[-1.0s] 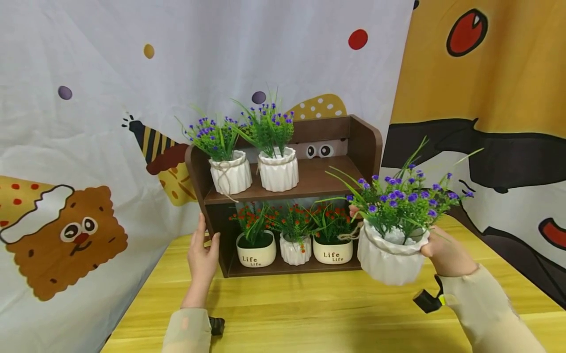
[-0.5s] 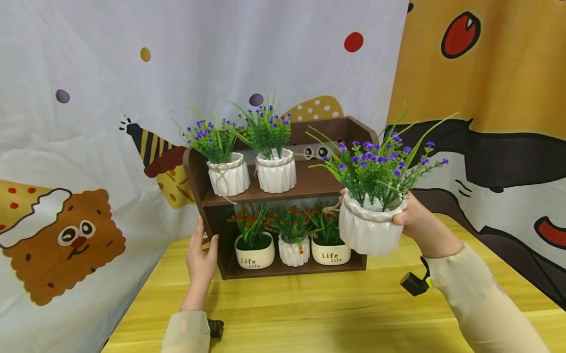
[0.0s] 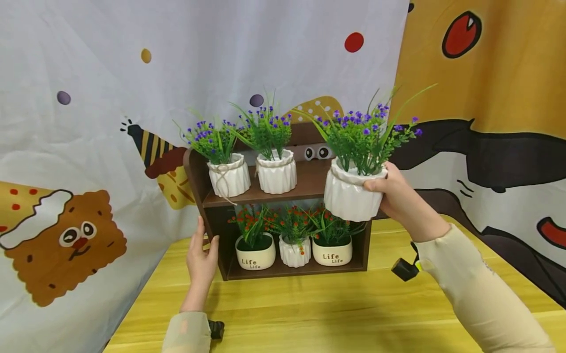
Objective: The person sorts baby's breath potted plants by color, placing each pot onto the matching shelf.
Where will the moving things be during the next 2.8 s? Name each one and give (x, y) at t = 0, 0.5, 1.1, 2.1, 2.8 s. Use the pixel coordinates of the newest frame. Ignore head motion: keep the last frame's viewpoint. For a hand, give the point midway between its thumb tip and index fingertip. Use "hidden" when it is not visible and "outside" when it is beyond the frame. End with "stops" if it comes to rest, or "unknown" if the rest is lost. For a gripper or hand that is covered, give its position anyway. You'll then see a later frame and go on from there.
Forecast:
white ribbed pot of purple baby's breath: (355, 186) (337, 167) (328, 159) (325, 163) hidden
right hand: (355, 171) (337, 151) (326, 146) (327, 151) unknown

